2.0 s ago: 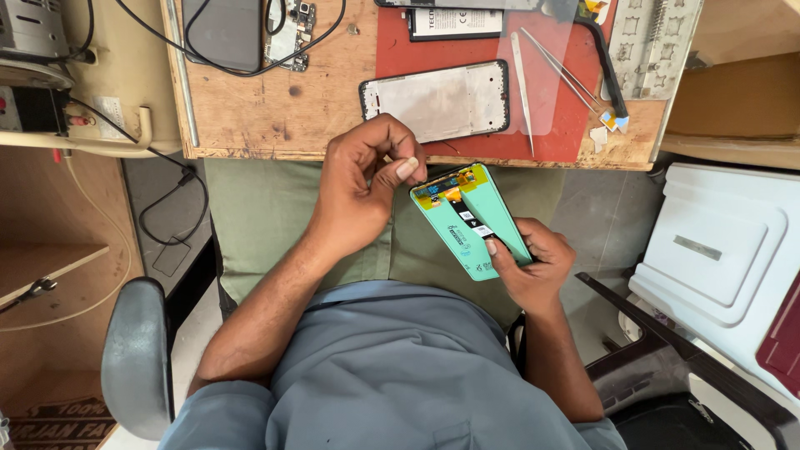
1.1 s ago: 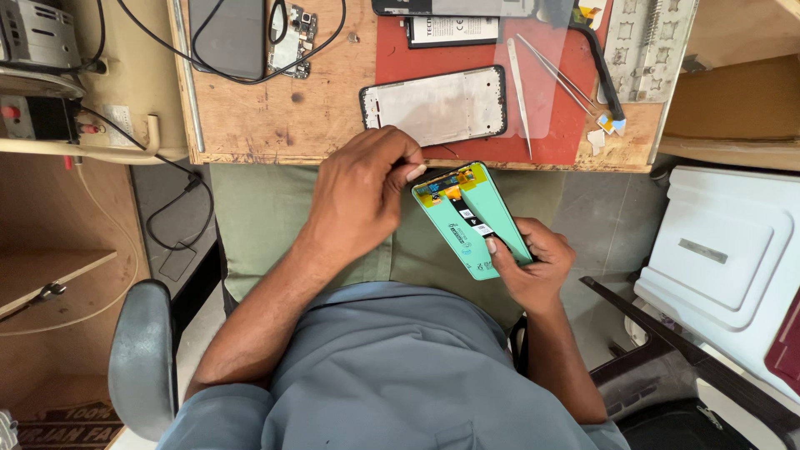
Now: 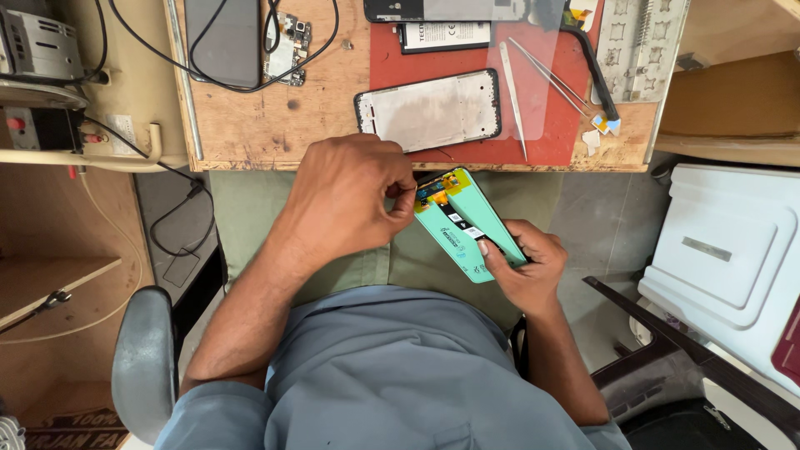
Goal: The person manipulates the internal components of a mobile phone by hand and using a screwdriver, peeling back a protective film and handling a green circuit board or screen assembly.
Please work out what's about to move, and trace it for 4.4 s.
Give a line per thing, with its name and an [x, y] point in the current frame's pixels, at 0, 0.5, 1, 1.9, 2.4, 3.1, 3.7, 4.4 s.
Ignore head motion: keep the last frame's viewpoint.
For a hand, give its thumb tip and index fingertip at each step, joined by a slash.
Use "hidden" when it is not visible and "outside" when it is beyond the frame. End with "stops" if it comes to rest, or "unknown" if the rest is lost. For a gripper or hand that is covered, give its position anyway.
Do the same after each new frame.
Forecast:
green-backed phone screen assembly: [465, 225] [466, 229] [480, 226] [460, 191] [439, 204] [440, 207] stops
left hand: [401, 202]/[398, 194] [395, 199]/[390, 187] [431, 192]/[432, 178] [389, 128]/[385, 149] [378, 173]/[373, 164] [369, 165]/[370, 161] [390, 174]/[386, 167] [369, 166]/[373, 161]
right hand: [483, 238]/[491, 228] [485, 242]/[493, 231] [501, 239]/[510, 227] [475, 204]/[482, 183] [463, 202]/[467, 183] [462, 202]/[465, 187] stops

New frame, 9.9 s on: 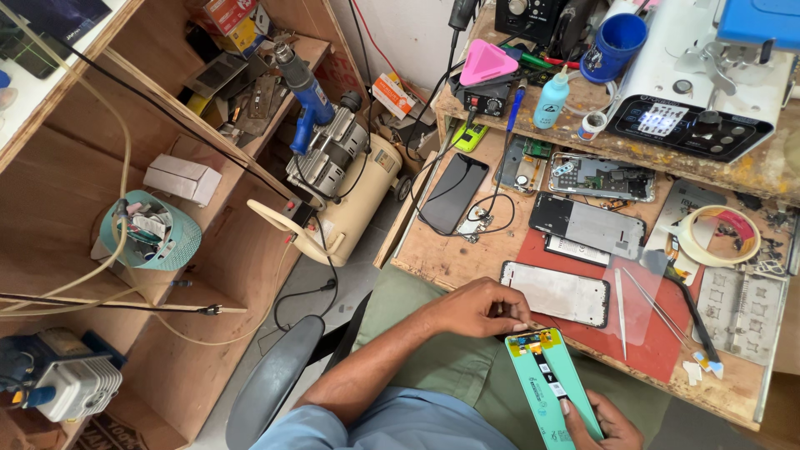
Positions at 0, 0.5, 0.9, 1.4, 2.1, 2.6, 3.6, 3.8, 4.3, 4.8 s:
left hand: [519, 329]/[521, 324] [510, 332]/[515, 331] [507, 334]/[512, 332] [504, 338]/[505, 336] [498, 339]/[497, 333] [507, 326]/[506, 322] [507, 333]/[505, 331] [505, 337]/[504, 330] [506, 336]/[505, 328] [518, 331]/[516, 327]

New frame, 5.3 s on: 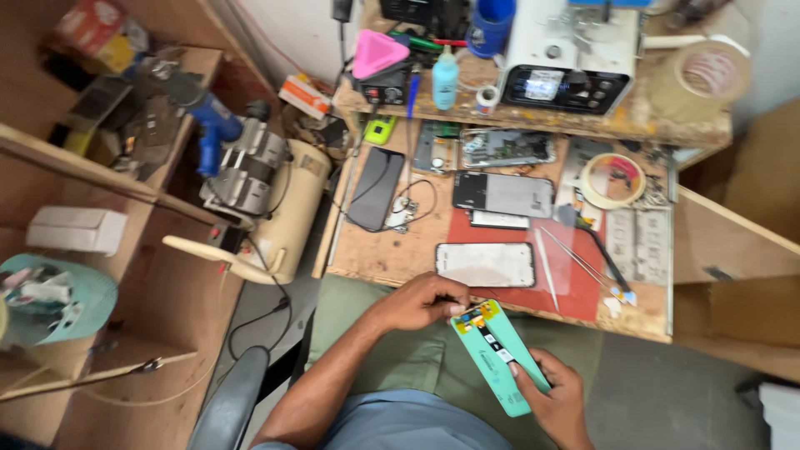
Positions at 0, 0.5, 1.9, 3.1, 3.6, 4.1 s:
green-backed phone screen assembly: [500, 356] [512, 352] [530, 376] [521, 383] stops
left hand: [462, 312]/[458, 312] [464, 316]/[472, 308] [501, 332]/[501, 329] [494, 332]/[500, 329] [494, 336]/[495, 328] [492, 310]/[483, 309]
right hand: [515, 370]/[516, 358] [529, 366]/[530, 360] [537, 394]/[542, 384] [531, 400]/[537, 392] [531, 401]/[536, 392] [543, 400]/[545, 392]

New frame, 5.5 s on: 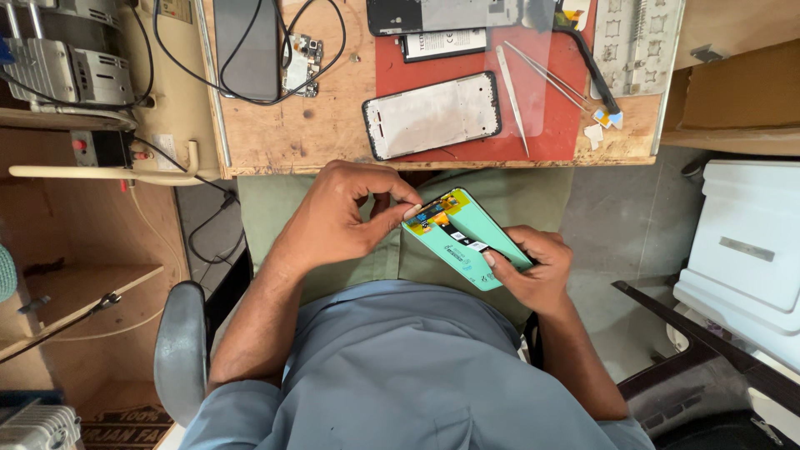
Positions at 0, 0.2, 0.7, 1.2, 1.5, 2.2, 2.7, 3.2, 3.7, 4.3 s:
green-backed phone screen assembly: [465, 239] [463, 242] [464, 242] [467, 241] [474, 243] [476, 252] [473, 254] [470, 251] [468, 239] [449, 229]
left hand: [413, 208]/[415, 200] [418, 208]/[418, 201] [412, 211]/[404, 210] [404, 202]/[400, 199] [433, 236]/[440, 213] [446, 257]/[459, 244] [453, 258]/[457, 245] [458, 255]/[449, 241] [431, 229]/[436, 210] [405, 202]/[388, 200]
right hand: [489, 248]/[495, 240] [485, 252]/[491, 243] [482, 252]/[488, 241] [491, 251]/[496, 244] [490, 255]/[495, 245] [493, 253]/[493, 243] [495, 253]/[492, 243] [491, 250]/[489, 242] [484, 245]/[490, 234] [469, 228]/[472, 212]

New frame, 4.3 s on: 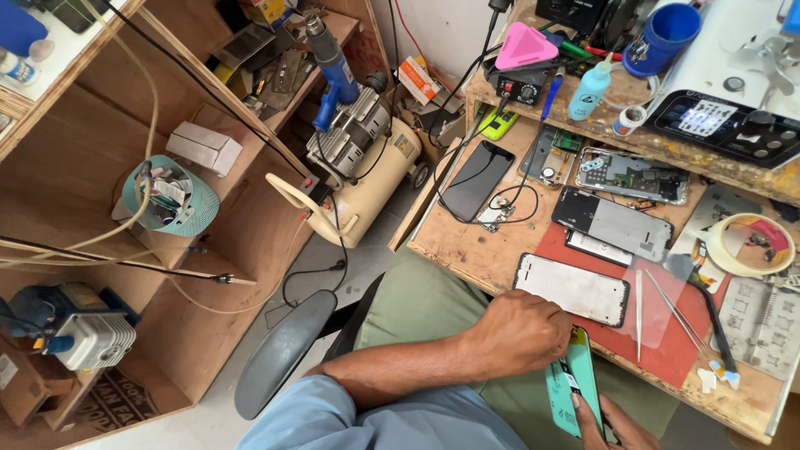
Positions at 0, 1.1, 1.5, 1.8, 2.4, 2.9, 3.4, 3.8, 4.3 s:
green-backed phone screen assembly: [572, 384] [575, 366] [576, 366] [574, 366] stops
left hand: [559, 340]/[547, 332] [566, 322]/[566, 314] [560, 321]/[546, 318] [557, 315]/[544, 314] [553, 320]/[540, 316] [550, 314]/[544, 309] [557, 318]/[555, 312] [553, 315]/[538, 316] [550, 319]/[540, 314]
right hand: [579, 396]/[585, 383] [581, 376]/[591, 365] [581, 378]/[589, 364] [579, 377]/[588, 364] [576, 375]/[584, 362] stops

